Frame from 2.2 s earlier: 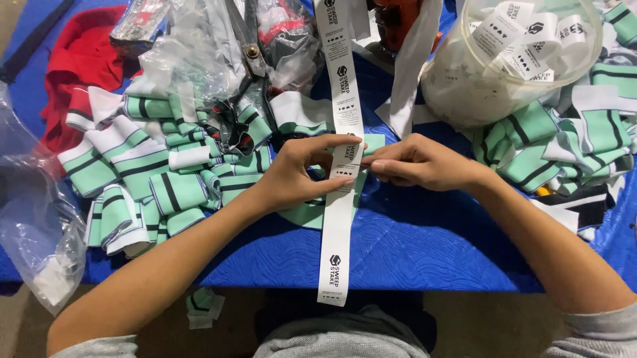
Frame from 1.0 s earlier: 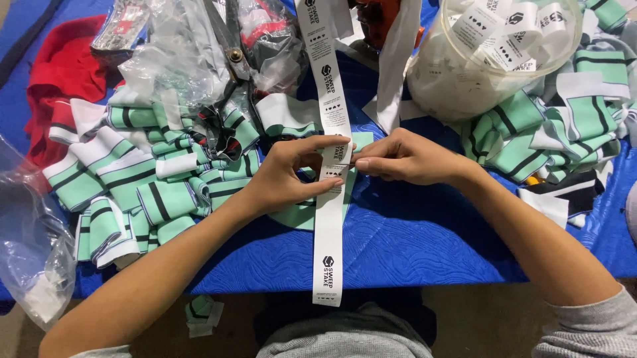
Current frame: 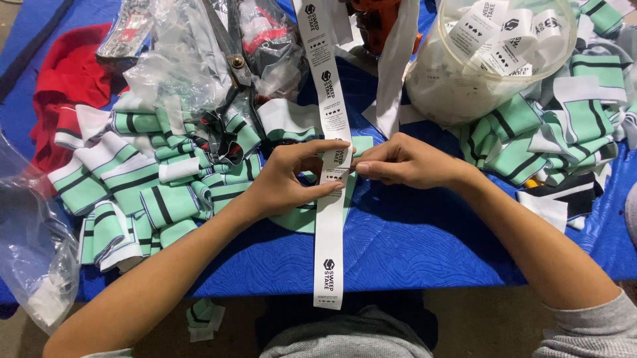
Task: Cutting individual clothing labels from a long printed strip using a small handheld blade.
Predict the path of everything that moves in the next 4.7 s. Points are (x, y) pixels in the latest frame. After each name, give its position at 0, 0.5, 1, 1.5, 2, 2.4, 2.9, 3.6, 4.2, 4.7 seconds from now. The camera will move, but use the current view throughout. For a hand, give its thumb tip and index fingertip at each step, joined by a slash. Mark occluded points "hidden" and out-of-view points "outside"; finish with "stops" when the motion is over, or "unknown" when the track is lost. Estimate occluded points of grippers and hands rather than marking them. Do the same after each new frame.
long white printed label strip: (335, 127) (334, 128) (334, 127) (334, 125) (333, 125) (333, 125) (334, 126) (333, 126) (334, 127) (322, 97)
left hand: (338, 187)/(348, 141) (338, 187)/(348, 141) (338, 188)/(349, 140) (337, 189)/(348, 142) (337, 188)/(349, 141) (338, 188)/(348, 140) (339, 189)/(349, 142) (339, 190)/(349, 142) (341, 191)/(351, 141) (338, 180)/(344, 127)

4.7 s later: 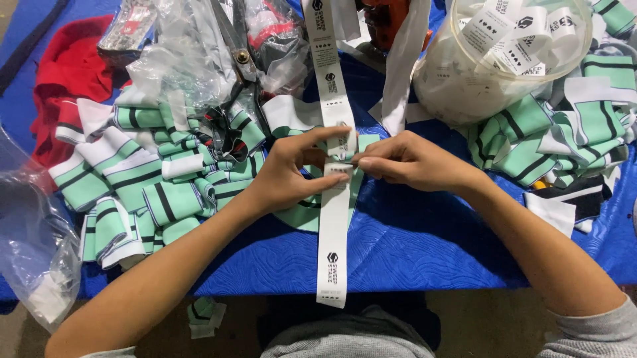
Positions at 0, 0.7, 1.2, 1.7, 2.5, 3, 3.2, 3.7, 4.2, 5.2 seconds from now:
long white printed label strip: (332, 94) (327, 57) (335, 56) stops
short white printed label piece: (333, 234) (341, 229) (356, 181) (341, 186) (347, 174) (355, 157) (352, 155) (354, 153) (358, 149) (356, 171)
small red and black cutting blade: (353, 162) (400, 141) stops
left hand: (344, 179)/(351, 126) (343, 170)/(337, 112) (352, 192)/(355, 180) (343, 162)/(342, 154) (342, 168)/(326, 121) (346, 164)/(339, 124) (343, 157)/(338, 143) (348, 172)/(352, 158) (344, 168)/(354, 154) (342, 168)/(352, 152)
right hand: (358, 163)/(384, 186) (347, 168)/(350, 165) (391, 121)/(391, 117) (350, 188)/(349, 138) (350, 171)/(352, 141) (365, 139)/(366, 135) (365, 136)/(360, 132) (370, 132)/(368, 126) (364, 155)/(363, 111) (365, 158)/(358, 143)

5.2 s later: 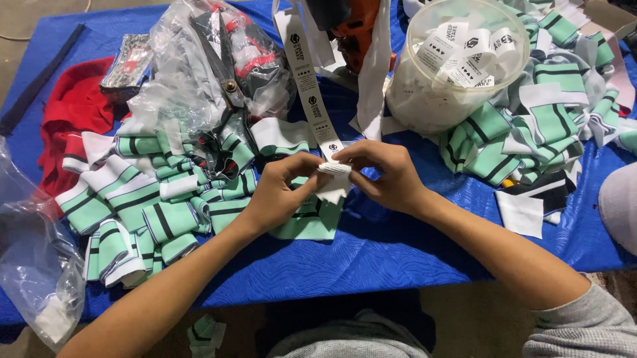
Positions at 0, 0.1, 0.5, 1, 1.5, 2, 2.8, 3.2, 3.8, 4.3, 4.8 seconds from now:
long white printed label strip: (308, 85) (308, 85) (308, 85) (308, 85) (312, 85) (303, 84) (313, 112) (309, 124) (314, 121) (306, 106) (308, 105)
short white printed label piece: (333, 179) (329, 174) (332, 176) (327, 168) (468, 69) stops
small red and black cutting blade: (371, 151) (371, 151) (371, 151) (371, 151) (371, 151) (371, 151) (371, 151) (371, 151) (363, 157) (357, 144) (344, 168)
left hand: (325, 179)/(333, 164) (321, 174)/(325, 162) (324, 184)/(330, 164) (320, 173)/(330, 155) (338, 199)/(345, 174) (318, 175)/(329, 163) (322, 188)/(323, 161) (319, 166)/(297, 115) (330, 186)/(328, 155) (316, 170)/(319, 148) (323, 180)/(328, 151)
right hand: (345, 169)/(337, 156) (348, 167)/(335, 154) (341, 168)/(331, 160) (342, 169)/(332, 161) (475, 74)/(470, 65) (445, 73)/(466, 119) (333, 182)/(335, 192) (331, 217)/(334, 213) (369, 168)/(362, 149) (368, 142)/(360, 145) (351, 165)/(335, 168)

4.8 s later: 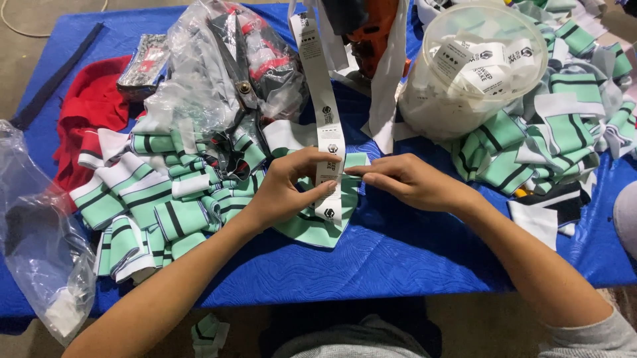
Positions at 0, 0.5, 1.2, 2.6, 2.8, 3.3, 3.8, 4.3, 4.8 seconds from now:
small red and black cutting blade: (356, 173) (362, 174) (353, 181) (355, 184) (354, 184) (351, 184) stops
left hand: (334, 184)/(341, 155) (333, 186)/(337, 153) (337, 195)/(348, 167) (339, 198)/(352, 172) stops
right hand: (363, 171)/(346, 173) (369, 173)/(353, 165) (359, 183)/(344, 180) (356, 188)/(339, 182) (356, 187)/(340, 183) (354, 186)/(337, 180) (351, 186)/(334, 178) (352, 188)/(338, 181) (352, 188)/(342, 193)

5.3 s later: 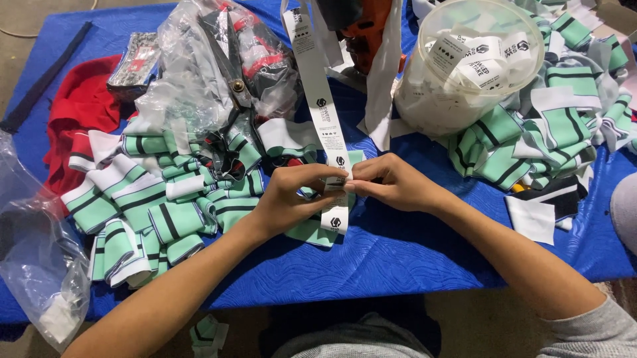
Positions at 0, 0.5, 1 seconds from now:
small red and black cutting blade: (344, 184) (345, 184) (357, 147)
left hand: (338, 197)/(351, 173) (338, 196)/(350, 172) (329, 173)/(324, 150)
right hand: (345, 185)/(354, 203) (342, 184)/(358, 204) (359, 156)/(357, 139)

